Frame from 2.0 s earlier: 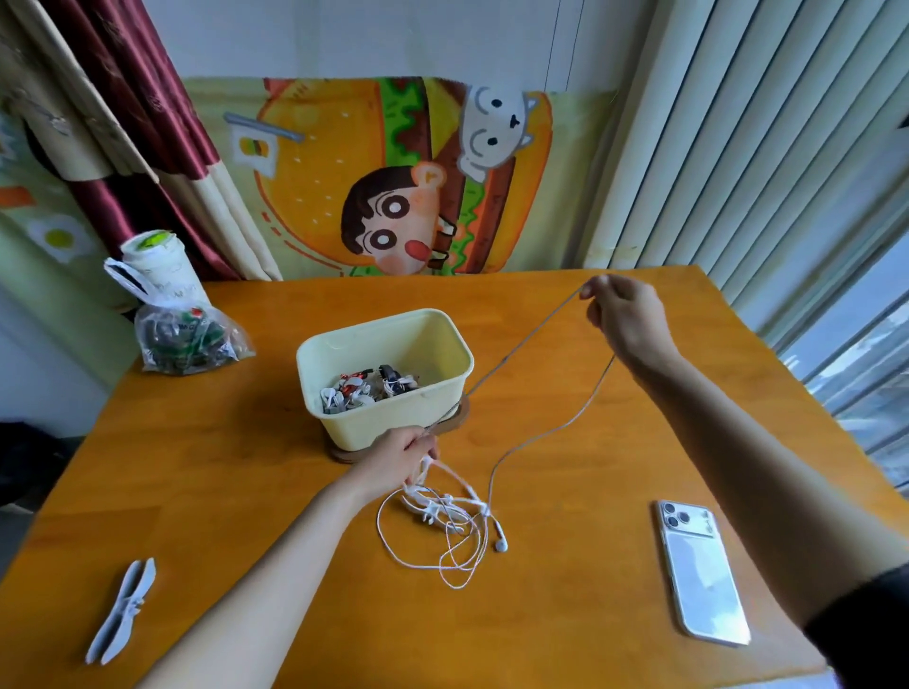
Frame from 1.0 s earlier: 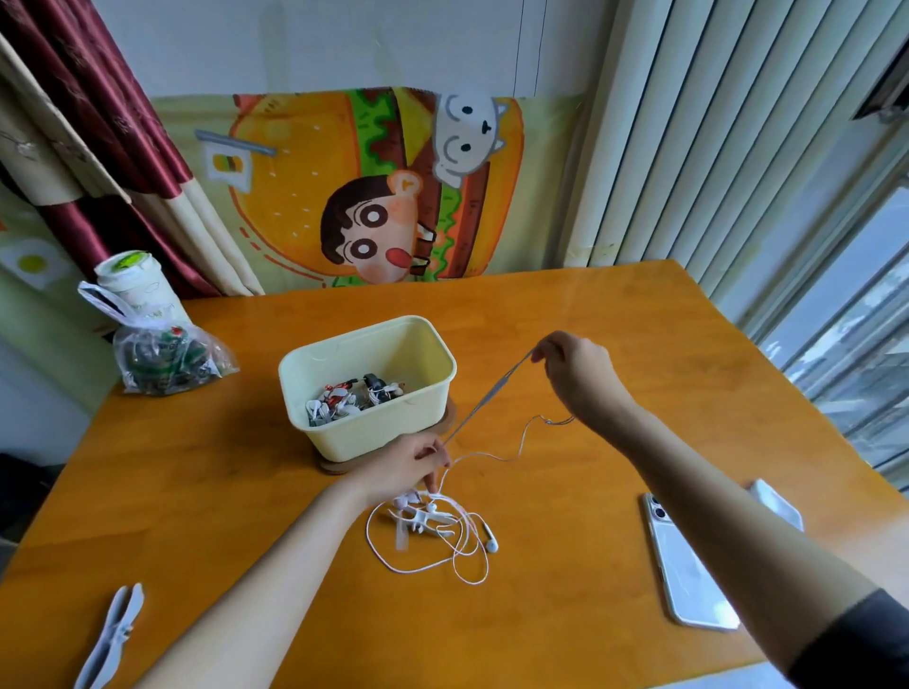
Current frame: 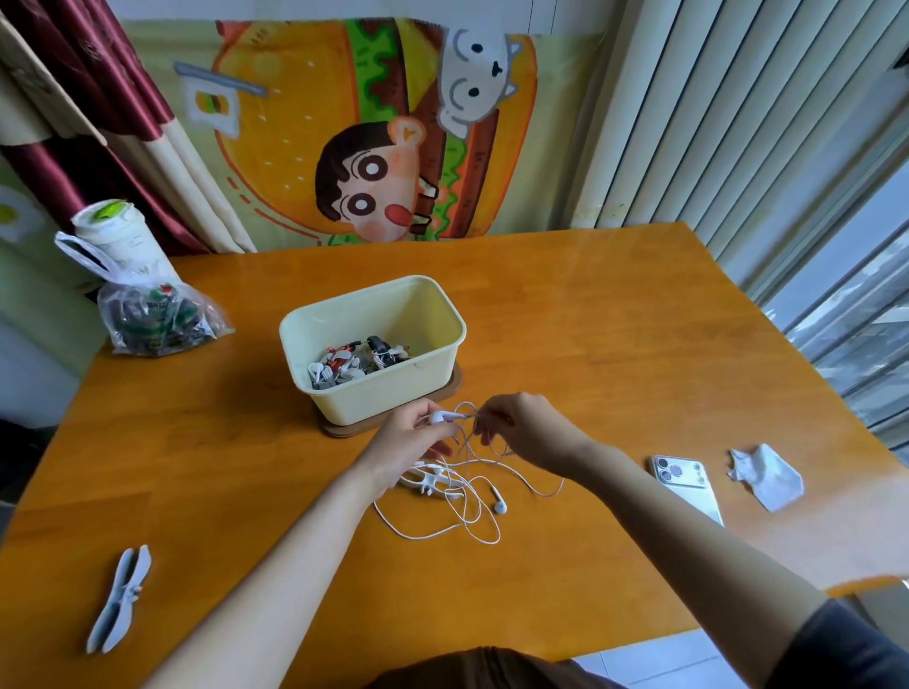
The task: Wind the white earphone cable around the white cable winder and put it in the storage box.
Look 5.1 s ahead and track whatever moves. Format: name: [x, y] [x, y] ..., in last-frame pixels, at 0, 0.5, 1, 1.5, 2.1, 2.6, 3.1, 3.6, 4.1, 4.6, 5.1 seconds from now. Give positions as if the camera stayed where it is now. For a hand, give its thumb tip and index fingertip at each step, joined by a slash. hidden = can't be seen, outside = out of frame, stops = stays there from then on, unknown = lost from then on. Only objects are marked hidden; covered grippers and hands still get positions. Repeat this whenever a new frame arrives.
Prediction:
white wired earphones: [480, 438] [474, 432] [475, 445] [471, 438] [500, 445] [514, 464] [539, 428] [515, 443] [522, 437] [495, 422] [497, 412]
left hand: [459, 425]/[458, 424] [434, 426]/[430, 412] [466, 428]/[464, 430] [436, 411]/[450, 396] [395, 437]/[410, 428] [489, 430]/[498, 423] [410, 481]/[412, 467] [484, 424]/[496, 429] [516, 439]/[498, 372] [444, 380]/[452, 403] [484, 387]/[475, 341]
right hand: [482, 412]/[477, 432] [486, 407]/[485, 418] [488, 411]/[482, 432] [494, 414]/[485, 434] [518, 408]/[508, 427] [495, 422]/[496, 431] [534, 390]/[529, 397] [528, 395]/[524, 391] [525, 392]/[519, 401] [542, 416]/[552, 426] [549, 373]/[560, 392]

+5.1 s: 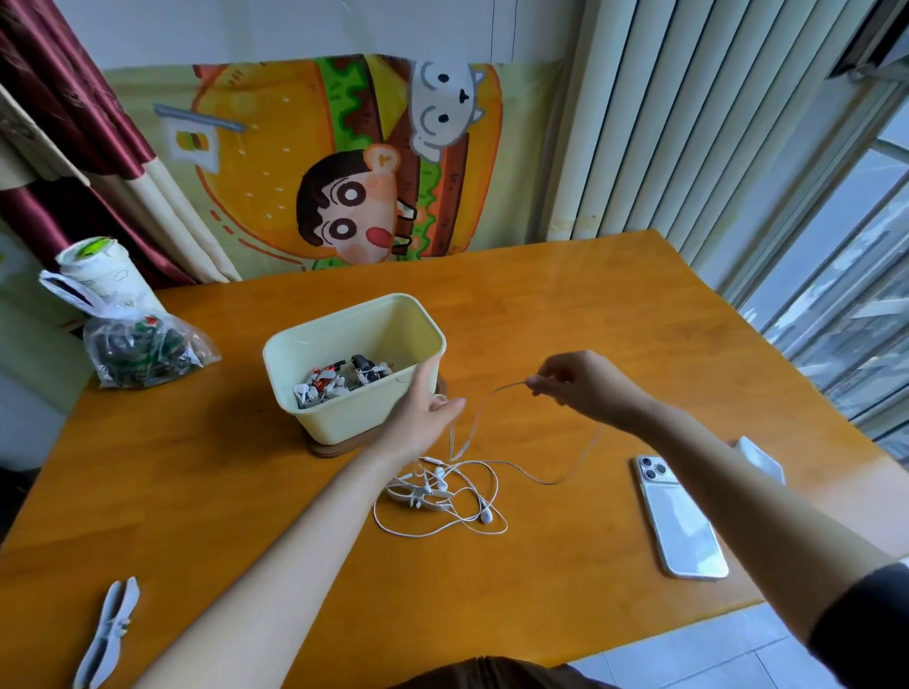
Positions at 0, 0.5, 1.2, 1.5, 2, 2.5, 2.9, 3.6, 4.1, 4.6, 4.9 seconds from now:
white cable winder: [418, 496] [418, 496] [418, 496] [418, 496] [418, 496] [417, 498] [412, 490] [405, 478] [443, 454] [448, 443] [443, 439]
white wired earphones: [476, 419] [439, 422] [397, 451] [372, 470] [444, 463] [458, 492] [501, 536] [528, 463] [516, 474] [514, 505] [513, 507]
white wired earphones: [452, 507] [452, 507] [475, 445] [466, 435] [476, 450] [473, 439] [420, 457] stops
left hand: [462, 395]/[451, 352] [356, 379]/[372, 397] [378, 389]/[393, 397] [376, 413]/[388, 404] [463, 399]/[458, 397] [429, 472]/[434, 496] [449, 462]/[455, 465] [399, 481]/[388, 480] [462, 445]/[465, 466] [459, 444]/[468, 448] [451, 440]/[461, 442]
right hand: [524, 378]/[536, 396] [564, 417]/[576, 433] [581, 287]/[584, 312] [587, 334]/[606, 343] [465, 416]/[457, 413] [548, 448]/[540, 432] [450, 473]/[450, 474] [505, 410]/[504, 430] [455, 407]/[452, 421] [465, 432]/[465, 438] [470, 439]/[468, 446]

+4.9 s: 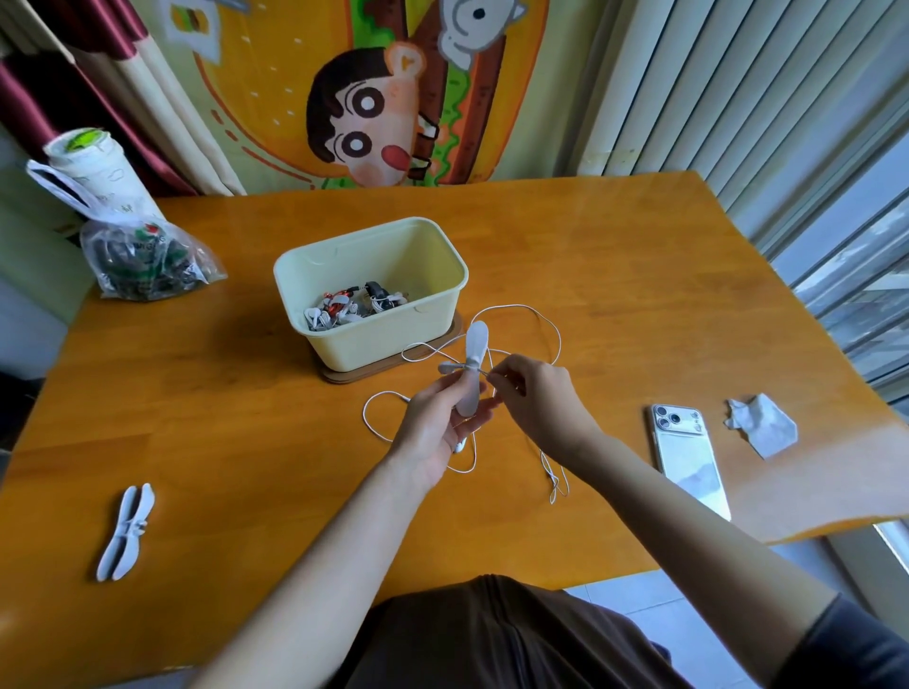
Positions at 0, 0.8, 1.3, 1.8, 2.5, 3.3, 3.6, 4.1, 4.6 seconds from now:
white cable winder: [472, 368] [464, 363] [477, 372] [472, 392] [484, 391] [444, 353] [436, 369] [473, 422] [457, 355]
white wired earphones: [533, 443] [492, 380] [497, 378] [487, 396] [520, 394] [463, 385] [448, 392] [491, 407] [473, 366]
left hand: [473, 373]/[483, 375] [459, 365]/[470, 361] [469, 361]/[479, 357] [451, 375]/[464, 377] [484, 392]/[487, 385] [434, 347]/[448, 344] [437, 367]/[432, 368] [475, 419]/[477, 416] [451, 365]/[460, 336]
right hand: [492, 372]/[490, 380] [496, 368]/[486, 360] [498, 365]/[486, 369] [488, 385]/[482, 394] [502, 354]/[503, 354] [463, 388]/[453, 416] [456, 402]/[449, 422] [504, 389]/[499, 381] [483, 378]/[474, 402]

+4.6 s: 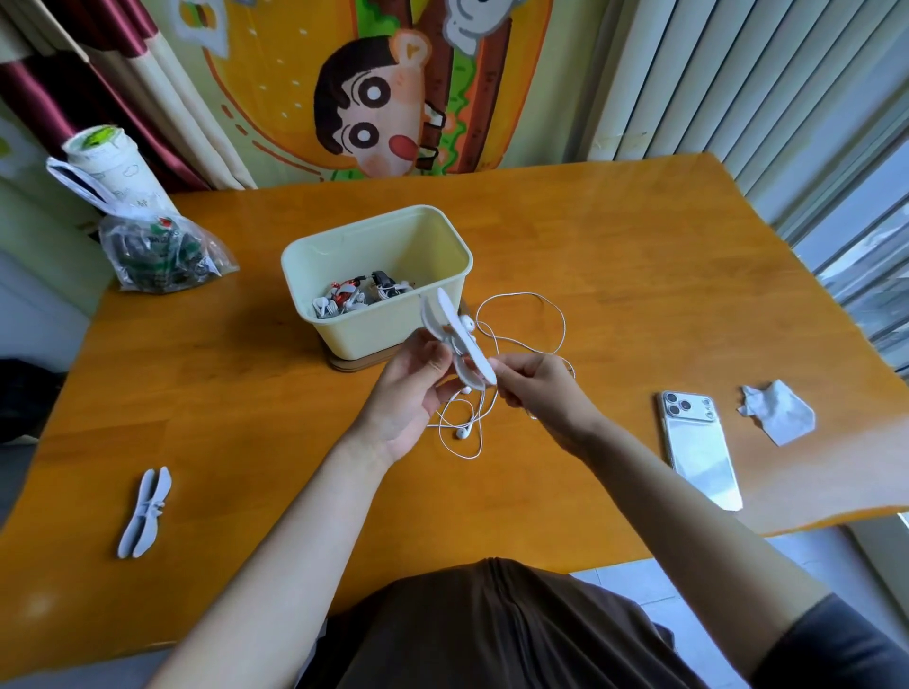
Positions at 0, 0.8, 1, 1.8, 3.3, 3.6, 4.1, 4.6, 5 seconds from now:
white cable winder: [457, 338] [468, 395] [481, 404] [454, 340] [444, 327] [445, 345] [491, 411] [444, 342] [437, 357]
white wired earphones: [473, 349] [481, 386] [497, 387] [470, 355] [465, 354] [453, 372] [505, 396] [459, 357] [446, 375]
left hand: [451, 348]/[460, 320] [463, 396]/[466, 387] [475, 406]/[480, 395] [451, 346]/[457, 325] [443, 331]/[452, 308] [441, 353]/[438, 348] [485, 420]/[489, 406] [442, 346]/[450, 327] [434, 365]/[431, 359]
right hand: [484, 362]/[475, 385] [486, 374]/[492, 375] [499, 362]/[508, 362] [487, 372]/[489, 404] [480, 362]/[474, 390] [464, 388]/[457, 400] [505, 356]/[513, 360] [474, 379]/[463, 404] [459, 392]/[451, 413]

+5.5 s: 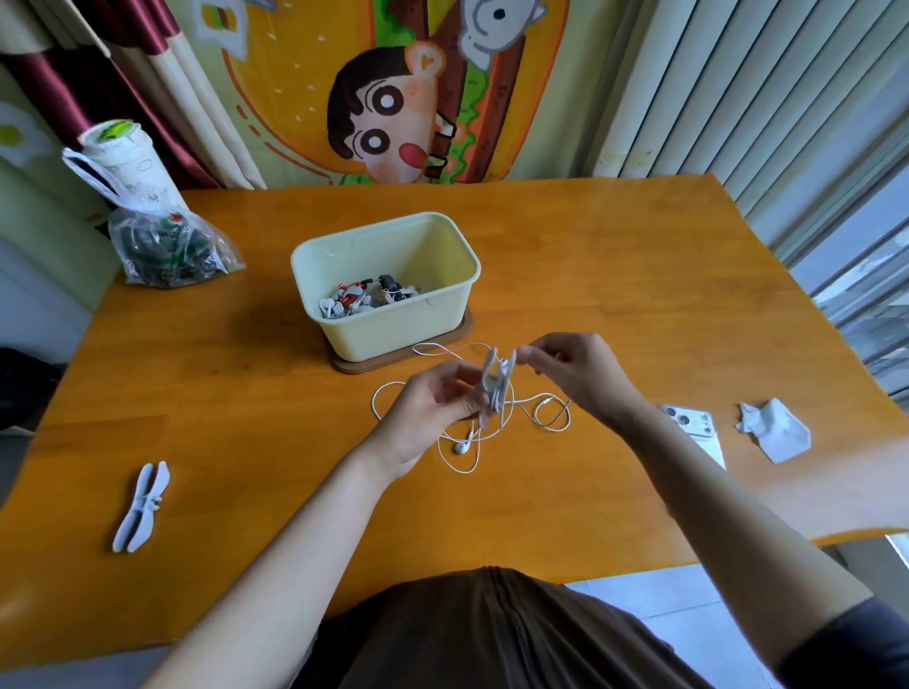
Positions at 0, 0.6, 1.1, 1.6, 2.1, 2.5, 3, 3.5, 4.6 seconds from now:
white cable winder: [496, 384] [445, 350] [492, 407] [444, 334] [461, 384] [480, 381] [489, 366] [474, 345] [459, 353]
white wired earphones: [506, 386] [454, 374] [506, 392] [454, 343] [470, 386] [492, 387] [498, 366] [485, 347] [464, 372]
left hand: [493, 397]/[496, 383] [442, 358]/[440, 351] [489, 420]/[489, 405] [438, 341]/[444, 324] [449, 393]/[452, 383] [467, 390]/[470, 382] [498, 370]/[494, 358] [476, 357]/[475, 330] [452, 364]/[451, 353]
right hand: [516, 344]/[519, 366] [471, 396]/[462, 417] [514, 340]/[522, 353] [473, 386]/[470, 412] [488, 372]/[482, 393] [508, 341]/[502, 361] [517, 334]/[512, 362] [506, 335]/[490, 362] [470, 384]/[463, 415]

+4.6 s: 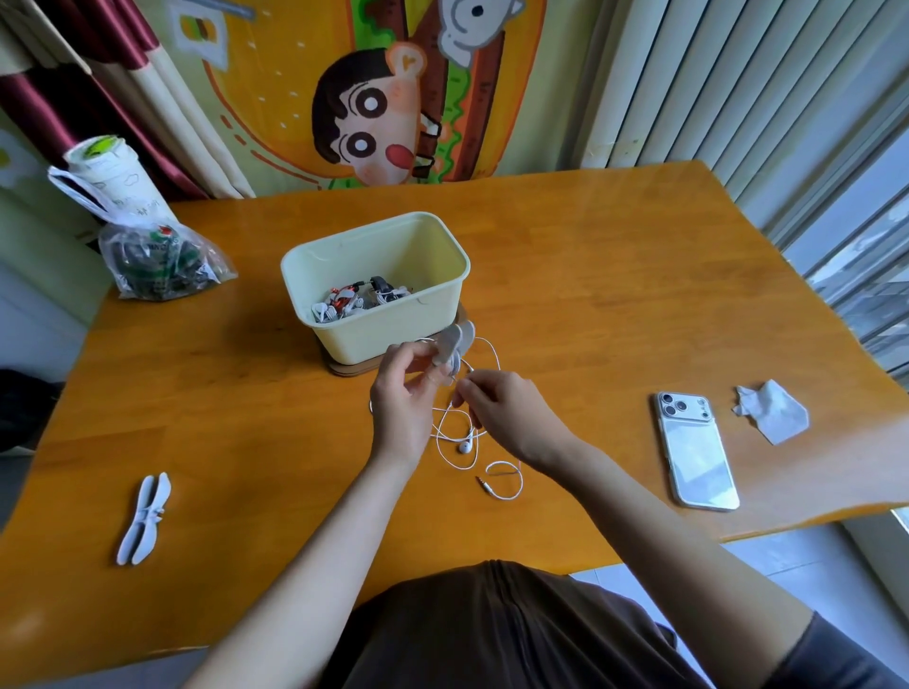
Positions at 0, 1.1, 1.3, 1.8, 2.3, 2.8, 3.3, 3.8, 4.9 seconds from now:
white cable winder: [450, 349] [492, 381] [496, 390] [432, 328] [464, 378] [483, 396] [457, 347] [433, 331] [483, 411]
white wired earphones: [456, 368] [499, 378] [501, 383] [439, 329] [472, 381] [489, 391] [465, 345] [440, 334] [487, 406]
left hand: [443, 361]/[442, 350] [478, 393]/[480, 386] [486, 400]/[488, 388] [430, 336]/[432, 314] [456, 387]/[457, 376] [476, 406]/[478, 391] [453, 358]/[456, 330] [430, 338]/[437, 323] [477, 410]/[482, 402]
right hand: [462, 379]/[456, 411] [513, 321]/[507, 352] [513, 325]/[506, 355] [471, 370]/[470, 398] [496, 336]/[490, 357] [514, 326]/[516, 345] [496, 365]/[495, 395] [482, 386]/[473, 413] [505, 356]/[518, 371]

